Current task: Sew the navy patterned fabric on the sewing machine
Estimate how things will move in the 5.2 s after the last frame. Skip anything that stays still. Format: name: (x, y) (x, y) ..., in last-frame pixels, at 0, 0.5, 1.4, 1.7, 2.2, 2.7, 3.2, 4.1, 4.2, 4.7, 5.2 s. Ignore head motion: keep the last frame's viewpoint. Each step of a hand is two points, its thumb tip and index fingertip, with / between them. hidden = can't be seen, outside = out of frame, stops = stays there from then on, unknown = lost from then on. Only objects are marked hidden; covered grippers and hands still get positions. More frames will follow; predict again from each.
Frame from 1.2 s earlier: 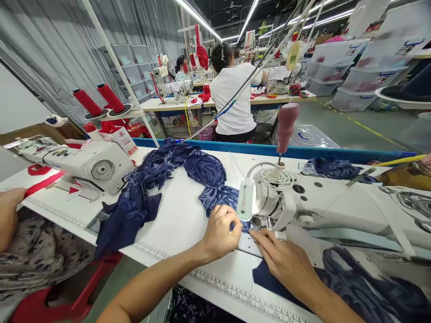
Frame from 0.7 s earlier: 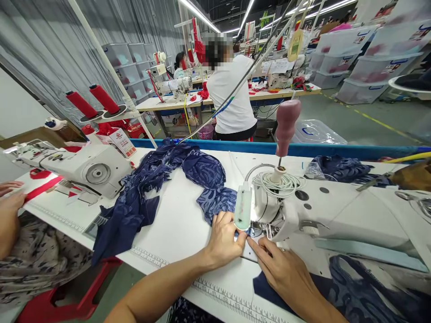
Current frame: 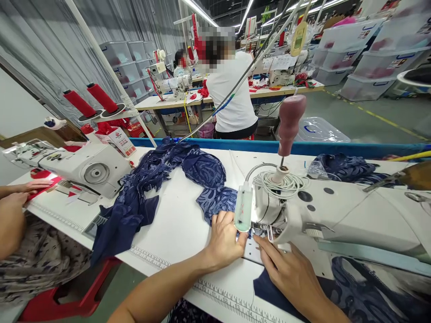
left hand: (244, 232)/(243, 234) (235, 232)/(242, 234) (237, 237)/(246, 236) (234, 236)/(244, 235) (236, 235)/(245, 235) (235, 235)/(245, 234) (241, 239)/(247, 236) (239, 229)/(242, 233) (238, 229)/(242, 232) (230, 226)/(244, 227) (228, 230)/(247, 227)
right hand: (272, 249)/(258, 247) (265, 248)/(251, 236) (272, 249)/(260, 248) (266, 249)/(251, 238) (266, 248)/(254, 238) (265, 249)/(251, 236) (267, 249)/(251, 235) (270, 250)/(260, 247) (271, 249)/(257, 242) (278, 245)/(271, 243) (283, 242)/(274, 241)

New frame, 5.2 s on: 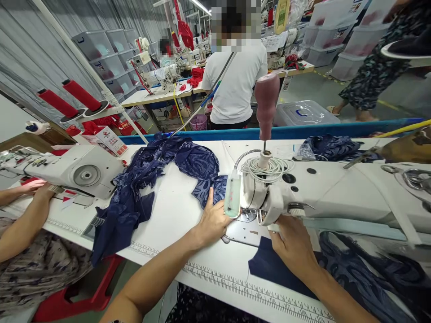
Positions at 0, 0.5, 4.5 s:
navy patterned fabric cup: (211, 191) (209, 191) (201, 230)
left hand: (223, 217)/(241, 213) (226, 216)/(242, 213) (207, 248)/(206, 248)
right hand: (274, 223)/(266, 223) (271, 226)/(265, 226) (238, 261)/(222, 241)

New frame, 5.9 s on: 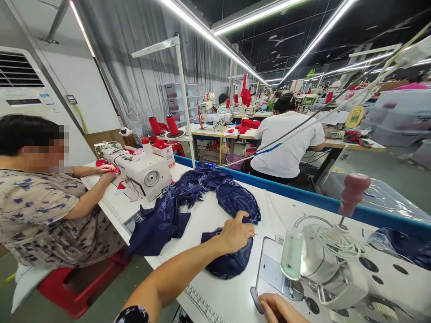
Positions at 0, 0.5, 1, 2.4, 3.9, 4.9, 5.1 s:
navy patterned fabric cup: (238, 202) (226, 199) outside outside outside outside outside
left hand: (251, 232)/(253, 234) (224, 207)/(225, 208) (245, 315)/(244, 316) outside (268, 318)/(265, 318) (261, 307)/(260, 311) (252, 303)/(252, 302)

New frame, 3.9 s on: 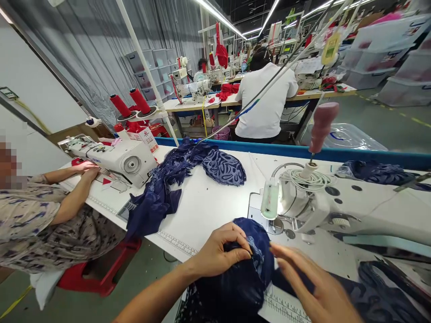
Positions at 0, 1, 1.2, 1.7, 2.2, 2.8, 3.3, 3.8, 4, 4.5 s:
navy patterned fabric cup: (234, 280) (232, 284) (230, 286) (211, 255) (239, 261) (240, 261) (240, 263) (240, 261) (241, 258) (241, 254)
left hand: (254, 255)/(251, 256) (248, 249)/(248, 252) (241, 248)/(241, 247) (234, 215)/(237, 218) (267, 233)/(267, 233) (265, 227)/(263, 227) (264, 227)/(263, 225) (263, 226)/(264, 224) (263, 224)/(263, 223) (257, 224)/(259, 223)

